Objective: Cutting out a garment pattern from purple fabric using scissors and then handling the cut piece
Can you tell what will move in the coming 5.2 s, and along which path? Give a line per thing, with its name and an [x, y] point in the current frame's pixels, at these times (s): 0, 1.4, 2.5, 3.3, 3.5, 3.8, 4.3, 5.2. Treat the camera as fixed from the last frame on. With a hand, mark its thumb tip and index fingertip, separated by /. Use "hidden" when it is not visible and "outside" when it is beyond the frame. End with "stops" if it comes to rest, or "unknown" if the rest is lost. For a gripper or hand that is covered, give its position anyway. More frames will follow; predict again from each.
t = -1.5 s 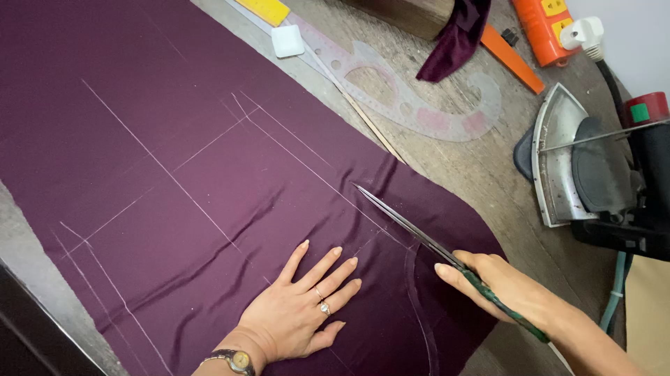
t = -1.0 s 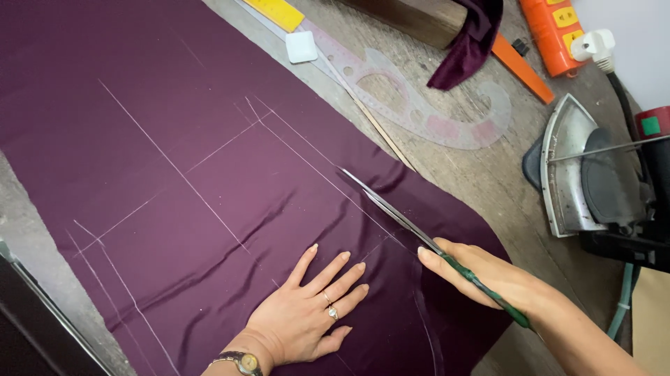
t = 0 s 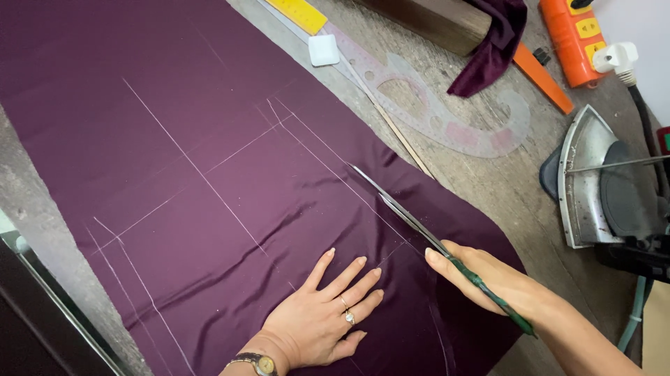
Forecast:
green-handled tailor's scissors: [437, 243] [412, 219] [393, 202] [374, 183] [366, 177] [357, 169] [356, 171] outside
right hand: [427, 252]/[450, 275] [401, 227]/[433, 252] [379, 209]/[407, 227] [359, 189]/[390, 207] [351, 180]/[384, 202] [340, 173]/[376, 192] [338, 177]/[379, 197] outside

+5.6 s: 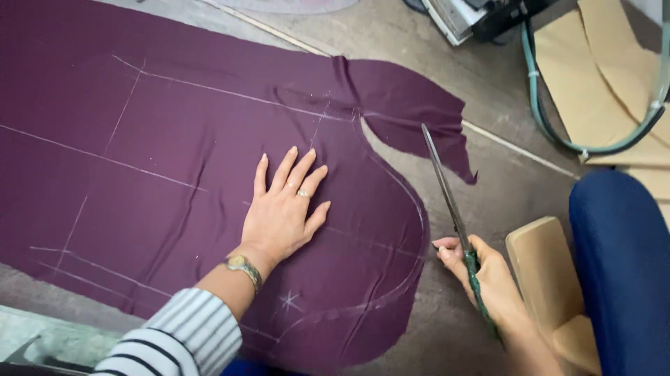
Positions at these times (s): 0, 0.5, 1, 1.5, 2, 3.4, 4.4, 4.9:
green-handled tailor's scissors: [462, 232] [436, 255] [398, 280] [387, 342] outside [364, 374] [346, 370] outside
small purple fabric scrap: [356, 339] [378, 333] [362, 357] outside outside outside outside outside
left hand: [328, 205]/[323, 168] [369, 362]/[370, 358] [370, 365]/[365, 363] outside [254, 355]/[257, 366] [270, 352]/[273, 354] [274, 356]/[277, 358] [276, 357]/[278, 357]
right hand: [442, 251]/[437, 248] [421, 281]/[429, 285] [392, 305]/[406, 309] [394, 362]/[407, 359] outside outside/[371, 362] outside/[351, 356] outside

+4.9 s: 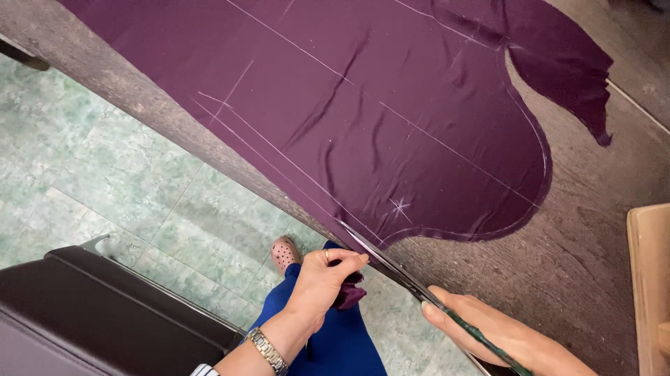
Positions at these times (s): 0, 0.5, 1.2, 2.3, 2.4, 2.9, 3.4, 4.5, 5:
green-handled tailor's scissors: [421, 291] [401, 274] [387, 263] [347, 227] [345, 227] [331, 215] [330, 208] [287, 172] [278, 164]
small purple fabric scrap: [350, 294] [351, 294] [352, 293] [351, 295] [351, 294] [351, 296] [351, 294] [360, 286] [366, 284]
thin purple fabric strip: [356, 251] [354, 249] [350, 244] [339, 228] [337, 228] [330, 221] [327, 216] [326, 214] [336, 221]
right hand: [430, 316]/[415, 296] [393, 286]/[378, 280] [381, 276]/[356, 256] [337, 236]/[349, 268] [338, 238]/[347, 262] [315, 220]/[303, 244] [317, 216]/[353, 235] [273, 173]/[309, 203] [264, 165]/[303, 188]

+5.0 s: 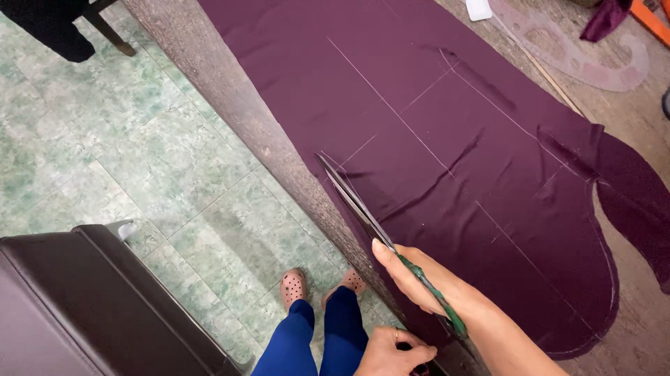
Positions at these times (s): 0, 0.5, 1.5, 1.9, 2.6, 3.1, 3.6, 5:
green-handled tailor's scissors: [384, 238] [494, 239] [394, 229] [281, 256] [261, 182] [263, 210] stops
small purple fabric scrap: [421, 370] [448, 334] [306, 111] [252, 26] hidden hidden hidden hidden
thin purple fabric strip: [389, 287] [393, 270] [391, 205] stops
left hand: [436, 347]/[430, 355] [475, 307]/[470, 312] [299, 22]/[305, 21] [283, 18]/[298, 20] [306, 47]/[317, 50] stops
right hand: [372, 237]/[402, 267] [503, 321]/[488, 266] [367, 231]/[371, 249] [227, 291]/[272, 277] [166, 169]/[249, 207] [213, 214]/[263, 226] [254, 188]/[256, 202] [252, 200]/[226, 224]

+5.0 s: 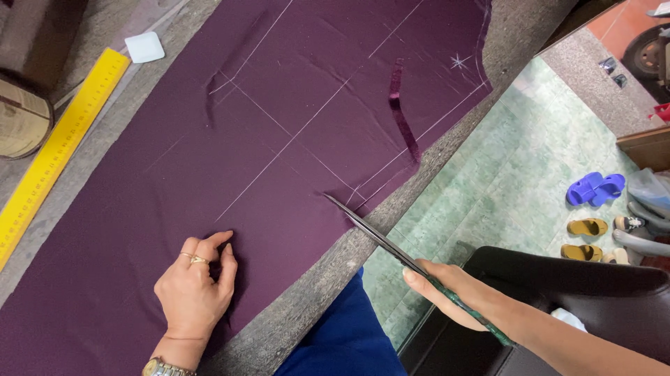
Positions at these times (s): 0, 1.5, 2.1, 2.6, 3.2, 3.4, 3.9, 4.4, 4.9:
green-handled tailor's scissors: [406, 260] [381, 237] [366, 228] [361, 222] [336, 204] [336, 204] [317, 185] [324, 185] [302, 171]
left hand: [223, 245]/[227, 234] [225, 247]/[227, 235] [223, 247]/[226, 237] [224, 249]/[226, 238] [223, 248]/[228, 237] [217, 248]/[221, 236] [126, 207]/[123, 190] stops
right hand: [404, 271]/[427, 291] [376, 249]/[386, 268] [355, 226]/[371, 222] [346, 228]/[360, 226] [319, 209]/[344, 235] [318, 208]/[347, 228] [308, 193]/[333, 222] [310, 193]/[338, 216] [291, 177]/[322, 207]

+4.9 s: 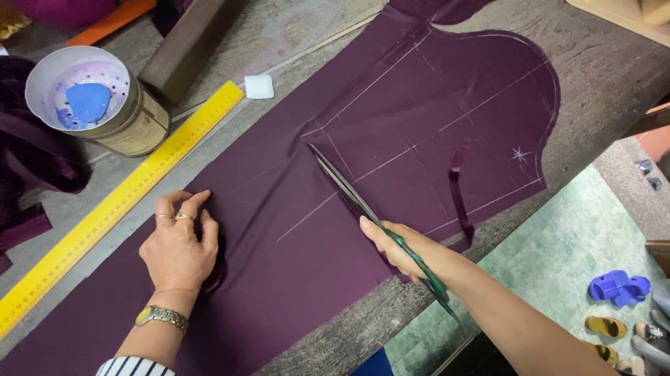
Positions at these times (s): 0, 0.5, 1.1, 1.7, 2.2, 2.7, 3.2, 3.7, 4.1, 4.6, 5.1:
green-handled tailor's scissors: [373, 217] [365, 212] [351, 197] [352, 199] [340, 188] [334, 180] [333, 175] [376, 188] [509, 206] [560, 162] [597, 97]
small purple fabric scrap: [217, 274] [215, 276] [216, 277] [217, 277] [218, 277] [217, 277] [219, 275] [292, 228] [360, 185] [457, 123] [365, 93]
thin purple fabric strip: [466, 226] [466, 226] [466, 226] [466, 226] [466, 226] [466, 226] [466, 226] [466, 226] [461, 239] [482, 121] [377, 96]
left hand: [205, 215]/[207, 197] [205, 216]/[206, 198] [204, 219]/[206, 200] [204, 219]/[205, 201] [204, 220]/[205, 201] [203, 219]/[204, 200] [206, 218]/[207, 199] [207, 221]/[207, 199] [400, 274]/[397, 253] [444, 76]/[443, 87] [363, 53]/[346, 49]
right hand: [365, 221]/[382, 254] [355, 222]/[369, 249] [348, 204]/[358, 231] [343, 202]/[358, 237] [333, 193]/[346, 221] [323, 181]/[340, 215] [316, 174]/[336, 204] [365, 190]/[385, 219] [500, 215]/[525, 246] [555, 166]/[554, 195] [582, 99]/[602, 119]

